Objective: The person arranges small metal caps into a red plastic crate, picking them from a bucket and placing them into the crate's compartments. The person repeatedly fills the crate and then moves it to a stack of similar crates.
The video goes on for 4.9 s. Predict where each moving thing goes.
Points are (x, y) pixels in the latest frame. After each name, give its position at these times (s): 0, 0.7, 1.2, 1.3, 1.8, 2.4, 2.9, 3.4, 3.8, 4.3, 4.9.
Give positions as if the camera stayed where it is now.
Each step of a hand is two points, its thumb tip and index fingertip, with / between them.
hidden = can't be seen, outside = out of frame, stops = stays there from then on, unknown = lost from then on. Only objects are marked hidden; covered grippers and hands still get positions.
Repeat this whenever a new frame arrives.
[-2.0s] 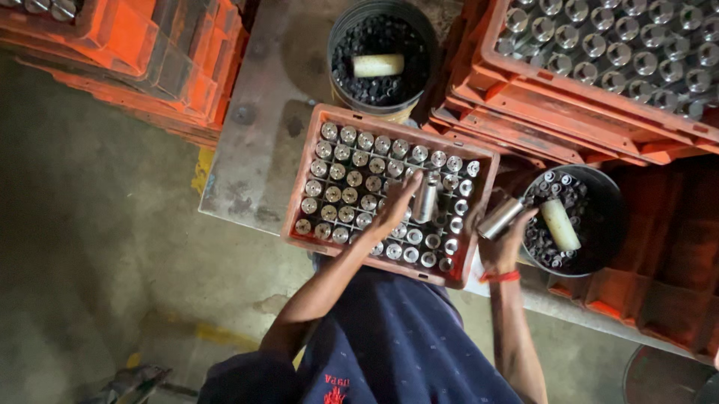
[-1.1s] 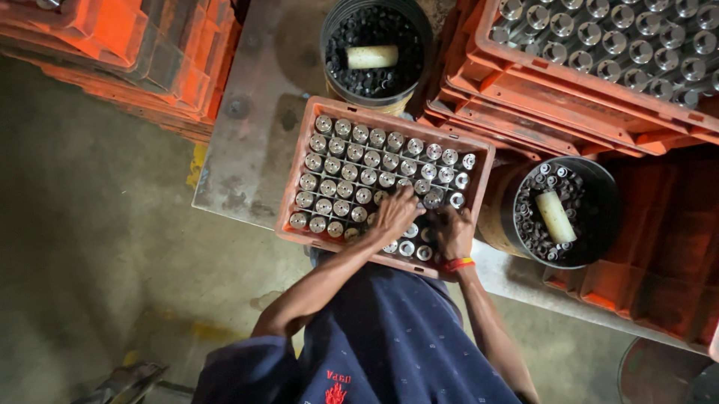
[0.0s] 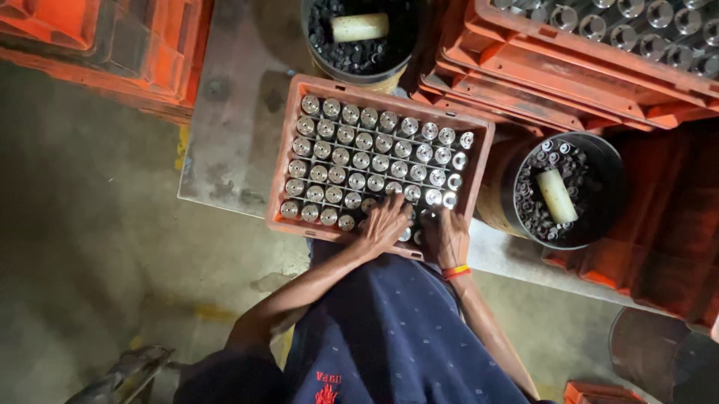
shiny metal cylinder: hidden (447, 245) (429, 218) (429, 217) (429, 217) (429, 217) hidden hidden hidden hidden hidden
shiny metal cylinder: hidden hidden hidden hidden (467, 236) (427, 236) (421, 238) stops
shiny metal cylinder: hidden hidden hidden hidden (446, 221) (446, 221) (448, 208) (450, 196) (448, 221) hidden hidden
shiny metal cylinder: (439, 240) (439, 240) (439, 240) (439, 240) (439, 240) hidden hidden (480, 234) (439, 240) stops
shiny metal cylinder: (449, 199) (449, 199) (449, 199) (449, 199) (449, 199) (449, 199) (449, 199) (449, 199) (449, 199) (462, 211) (478, 226)
left hand: (411, 227)/(404, 207) (416, 218)/(413, 198) (403, 233)/(417, 224) (405, 234)/(419, 222) (416, 223)/(414, 216) (412, 238)/(417, 229) (443, 216)/(449, 213) (456, 184)/(458, 202) (452, 224)/(460, 214) (460, 184)/(449, 167) (462, 157)/(468, 158)
right hand: (426, 221)/(436, 216) (443, 232)/(453, 212) (436, 247)/(430, 231) (439, 241)/(429, 226) (476, 224)/(483, 207) (441, 245)/(432, 231) (435, 245)/(431, 230) (467, 233)/(467, 219) (447, 257)/(444, 236) (455, 204)/(458, 190) (506, 213)/(478, 202)

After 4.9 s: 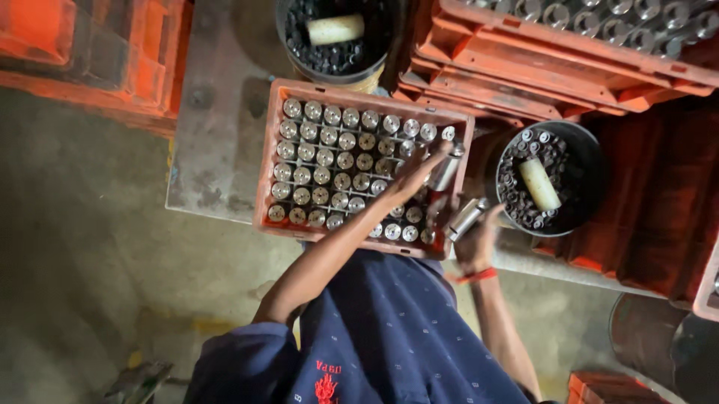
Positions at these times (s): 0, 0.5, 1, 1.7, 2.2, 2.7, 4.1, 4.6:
shiny metal cylinder: (466, 219) (433, 200) hidden hidden hidden hidden hidden hidden
left hand: (445, 152)/(452, 152) (425, 181)/(433, 171) (339, 185)/(341, 178) (298, 203)/(297, 198) (333, 207)/(331, 197) (429, 161)/(444, 137) (321, 274)/(317, 267) (325, 265)/(321, 258)
right hand: (493, 205)/(466, 196) (436, 214)/(439, 193) (445, 156)/(454, 146) (448, 175)/(461, 155) (498, 177)/(507, 167) (485, 164)/(495, 147) (525, 133)/(520, 141) (537, 136)/(529, 144)

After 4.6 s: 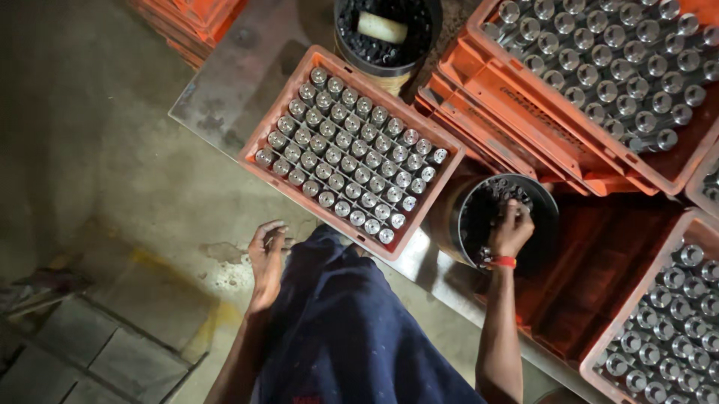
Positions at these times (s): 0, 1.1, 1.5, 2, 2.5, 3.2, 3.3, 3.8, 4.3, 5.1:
handful of small black caps: (511, 215) (286, 203) (243, 183) (245, 184) (255, 177) (263, 189) (262, 189) (327, 210) (279, 185) (298, 179)
left hand: (283, 231)/(282, 224) (308, 186)/(311, 186) (234, 166)/(244, 155) (235, 165)/(249, 154) (248, 155)/(268, 143) (247, 171)/(260, 154) (246, 172)/(257, 153) (319, 192)/(339, 179) (270, 165)/(294, 154) (294, 154)/(319, 147)
right hand: (514, 199)/(506, 205) (274, 179)/(275, 172) (311, 178)/(319, 171) (292, 184)/(296, 178) (339, 203)/(350, 195) (307, 182)/(309, 179) (303, 171)/(305, 169) (334, 213)/(332, 199) (338, 200)/(344, 191) (321, 195)/(326, 186)

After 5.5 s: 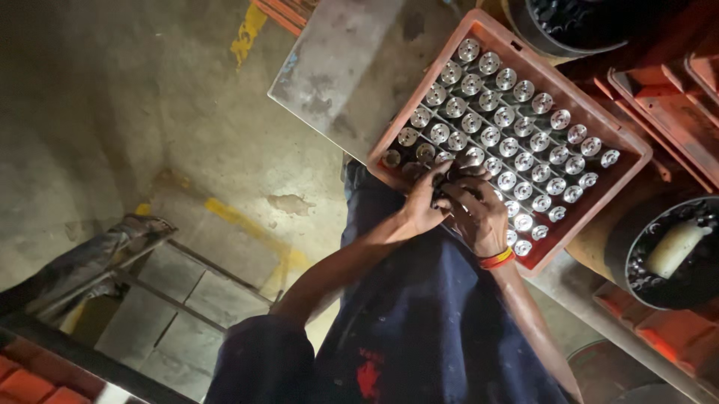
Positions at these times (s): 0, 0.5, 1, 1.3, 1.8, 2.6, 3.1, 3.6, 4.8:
handful of small black caps: (443, 187) (420, 173) (410, 173) (432, 177) (446, 190) (442, 193) (448, 199) (452, 205) hidden
left hand: (449, 160)/(476, 164) (419, 144)/(448, 137) (410, 146)/(440, 138) (432, 150)/(454, 151) (442, 161)/(455, 169) (448, 174)/(461, 175) (454, 178)/(463, 185) (461, 199)/(472, 187) (487, 201)/(486, 199)
right hand: (443, 201)/(445, 186) (467, 196)/(475, 185) (436, 195)/(442, 188) (444, 203)/(450, 189) (445, 207)/(454, 192) (455, 208)/(461, 196) (480, 218)/(485, 212) (478, 212)/(479, 202) (492, 222)/(497, 214)

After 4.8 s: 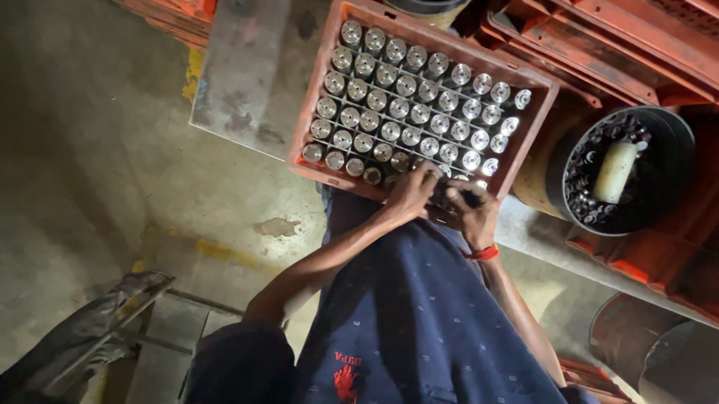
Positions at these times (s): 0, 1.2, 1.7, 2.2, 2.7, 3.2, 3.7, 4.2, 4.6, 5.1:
handful of small black caps: hidden (401, 187) (405, 183) (331, 161) (350, 143) (345, 168) (349, 169) (353, 171) (354, 165) (355, 156)
left hand: (439, 173)/(440, 171) (401, 171)/(408, 179) (412, 172)/(424, 174) (318, 148)/(325, 146) (343, 144)/(348, 126) (336, 156)/(345, 154) (373, 154)/(375, 143) (352, 152)/(360, 157) (381, 167)/(388, 152) (326, 134)/(371, 128)
right hand: (449, 192)/(453, 183) (472, 223)/(475, 213) (459, 191)/(463, 184) (365, 139)/(363, 132) (366, 139)/(365, 130) (370, 151)/(369, 143) (381, 162)/(376, 146) (385, 143)/(389, 142) (386, 167)/(384, 152) (405, 158)/(408, 152)

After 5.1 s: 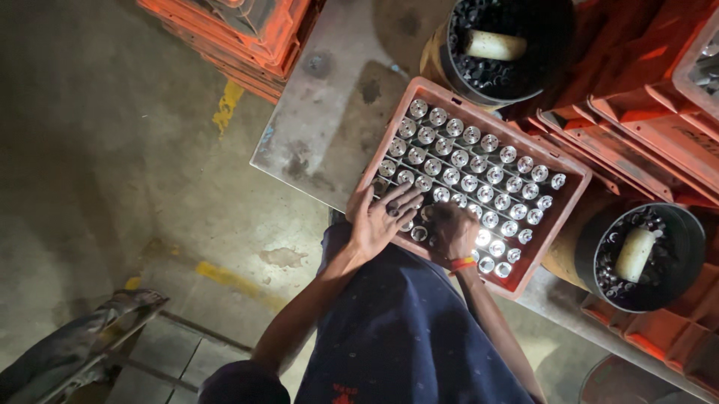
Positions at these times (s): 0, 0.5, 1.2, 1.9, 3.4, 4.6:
cream plastic roller: (634, 255) (634, 255) (634, 255) (634, 255) (616, 230) hidden
handful of small black caps: (393, 209) (422, 213) (417, 214) hidden hidden hidden
left hand: (369, 186)/(410, 184) (399, 186)/(442, 191) (386, 188)/(439, 193) (411, 207)/(440, 212) (395, 232)/(424, 225) (425, 232)/(449, 226)
right hand: (433, 212)/(436, 207) (425, 228)/(433, 218) (453, 233)/(457, 225) (453, 237)/(460, 231) (592, 224)/(577, 233) (632, 213)/(617, 217)

